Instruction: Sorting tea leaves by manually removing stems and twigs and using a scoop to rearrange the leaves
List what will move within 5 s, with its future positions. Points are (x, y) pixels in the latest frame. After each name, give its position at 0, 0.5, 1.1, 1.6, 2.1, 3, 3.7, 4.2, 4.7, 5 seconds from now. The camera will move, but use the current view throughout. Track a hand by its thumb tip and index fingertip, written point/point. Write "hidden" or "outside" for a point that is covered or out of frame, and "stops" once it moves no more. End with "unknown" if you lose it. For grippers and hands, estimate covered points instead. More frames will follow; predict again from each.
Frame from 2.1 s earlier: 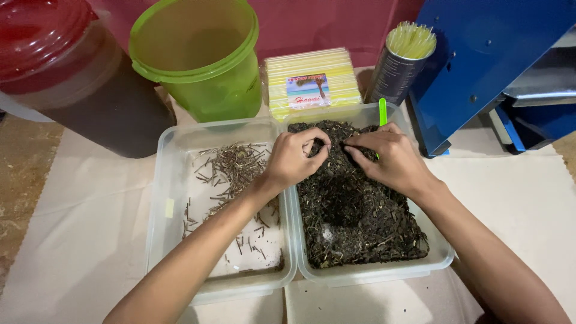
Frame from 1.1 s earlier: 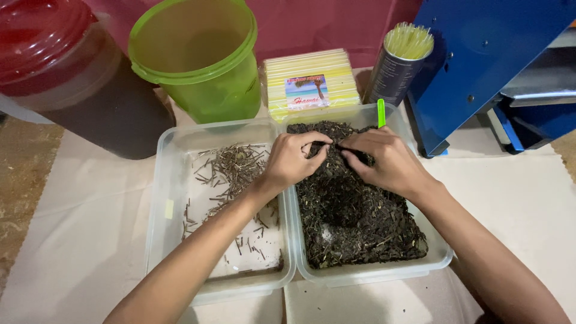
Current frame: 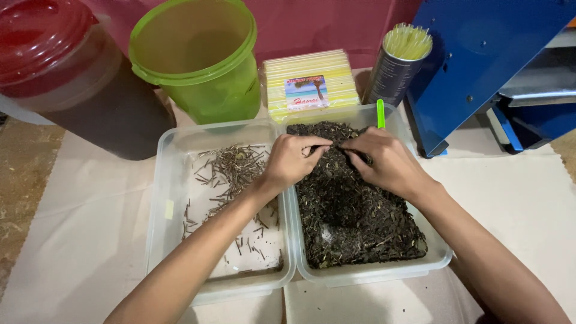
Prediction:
small bunch of tea stems: (308, 150) (308, 152) (308, 151) hidden hidden hidden (330, 160) (258, 180) (265, 170) hidden
left hand: (323, 150)/(333, 148) (322, 147)/(331, 145) (327, 148)/(334, 147) (304, 136)/(307, 128) (319, 144)/(321, 137) (323, 141)/(327, 139) (326, 165)/(333, 159) (253, 187)/(262, 182) (263, 175)/(269, 177) (280, 149)/(281, 129)
right hand: (349, 154)/(343, 149) (349, 155)/(343, 147) (339, 162)/(341, 150) (355, 146)/(346, 141) (348, 153)/(350, 146) (349, 153)/(346, 148) (336, 167)/(330, 158) (269, 192)/(261, 183) (270, 196)/(277, 183) (342, 122)/(362, 118)

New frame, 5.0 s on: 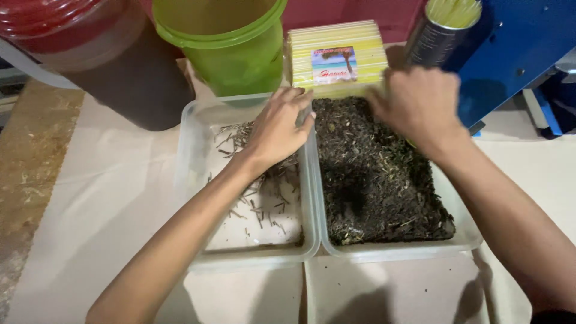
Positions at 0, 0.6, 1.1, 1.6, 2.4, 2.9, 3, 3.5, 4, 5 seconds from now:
green plastic scoop: (415, 102) (410, 103) (408, 87) (408, 109) (393, 118) (381, 125) (394, 131) (417, 217) (391, 168) (405, 96)
left hand: (310, 120)/(311, 100) (357, 117)/(359, 103) (360, 125)/(365, 118) (368, 138)/(372, 133) (347, 102)/(349, 99) (347, 97)/(352, 100) (349, 97)/(353, 105) (351, 99)/(355, 110) (350, 101)/(354, 112) (355, 101)/(349, 115)
right hand: (375, 96)/(397, 92) (410, 98)/(418, 61) (406, 91)/(410, 85) (410, 111)/(416, 107) (388, 107)/(385, 103) (391, 109)/(385, 117) (403, 126)/(393, 126) (428, 224)/(404, 223) (399, 175)/(382, 170) (416, 98)/(411, 93)

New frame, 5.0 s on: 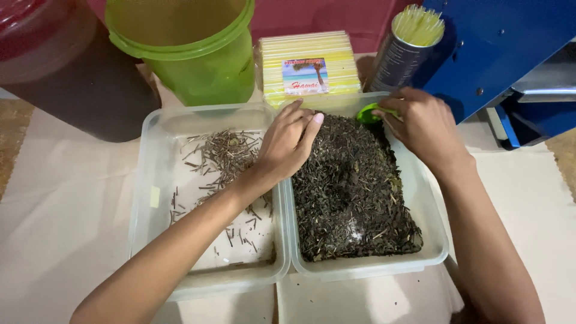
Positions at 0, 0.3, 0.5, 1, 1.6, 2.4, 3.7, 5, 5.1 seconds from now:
green plastic scoop: (372, 112) (372, 110) (375, 116) (398, 151) (420, 126) (402, 215) (362, 170) (399, 125) (398, 125)
left hand: (321, 119)/(318, 130) (322, 118)/(317, 130) (322, 118)/(318, 127) (314, 111)/(319, 117) (313, 109)/(323, 117) (314, 115)/(322, 119) (311, 112)/(320, 112) (306, 133)/(305, 134) (312, 144)/(307, 139)
right hand: (383, 114)/(378, 108) (380, 110)/(374, 102) (385, 117)/(379, 110) (378, 135)/(373, 121) (373, 114)/(366, 95) (402, 222)/(388, 203) (358, 179)/(346, 173) (392, 112)/(414, 101) (394, 113)/(414, 103)

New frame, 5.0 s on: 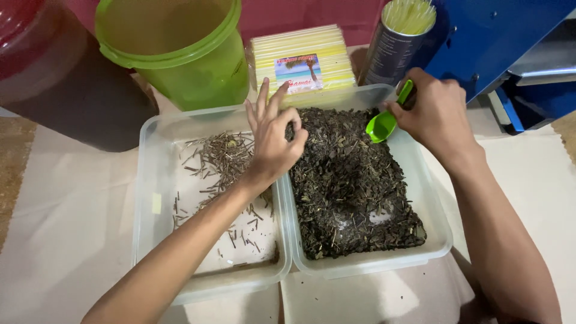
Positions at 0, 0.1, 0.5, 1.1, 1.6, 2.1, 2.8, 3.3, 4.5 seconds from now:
green plastic scoop: (385, 121) (384, 121) (389, 102) stops
thin brown tea stems: hidden hidden hidden hidden (357, 130) (345, 126) (330, 125) (328, 129) (321, 119)
left hand: (301, 132)/(300, 133) (308, 142)/(302, 138) (311, 145)/(304, 145) (310, 141)/(304, 137) (309, 129)/(307, 130) (314, 127)/(317, 125) (319, 131)/(323, 129) (320, 136)/(325, 133) (313, 125)/(320, 120)
right hand: (387, 105)/(409, 93) (390, 105)/(409, 94) (387, 112)/(397, 64) (364, 147)/(355, 142) (370, 137)/(368, 136) (358, 131)/(353, 127) (344, 131)/(340, 126) (342, 133)/(335, 131) (335, 145)/(330, 148)

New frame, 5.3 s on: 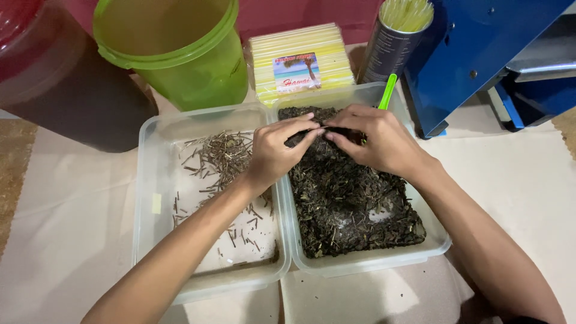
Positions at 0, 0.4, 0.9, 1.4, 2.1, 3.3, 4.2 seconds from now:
left hand: (316, 131)/(319, 127) (320, 135)/(321, 134) (320, 133)/(322, 132) (323, 135)/(325, 134) (322, 137)/(325, 135) (240, 158)/(244, 140) (321, 138)/(323, 133)
right hand: (330, 136)/(324, 130) (330, 136)/(326, 132) (335, 134)/(331, 129) (331, 136)/(327, 131) (338, 139)/(338, 133) (296, 118)/(296, 111) (330, 142)/(328, 139)

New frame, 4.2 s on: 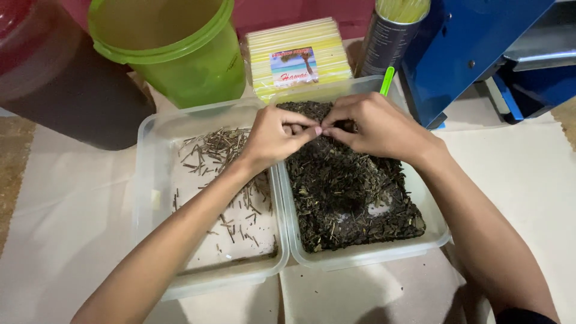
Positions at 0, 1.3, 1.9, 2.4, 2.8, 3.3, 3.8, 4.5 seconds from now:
right hand: (328, 135)/(325, 132) (322, 129)/(313, 125) (326, 125)/(319, 120) (328, 126)/(321, 119) (331, 127)/(323, 117) (333, 130)/(325, 119) (345, 144)/(338, 143) (330, 140)/(323, 135)

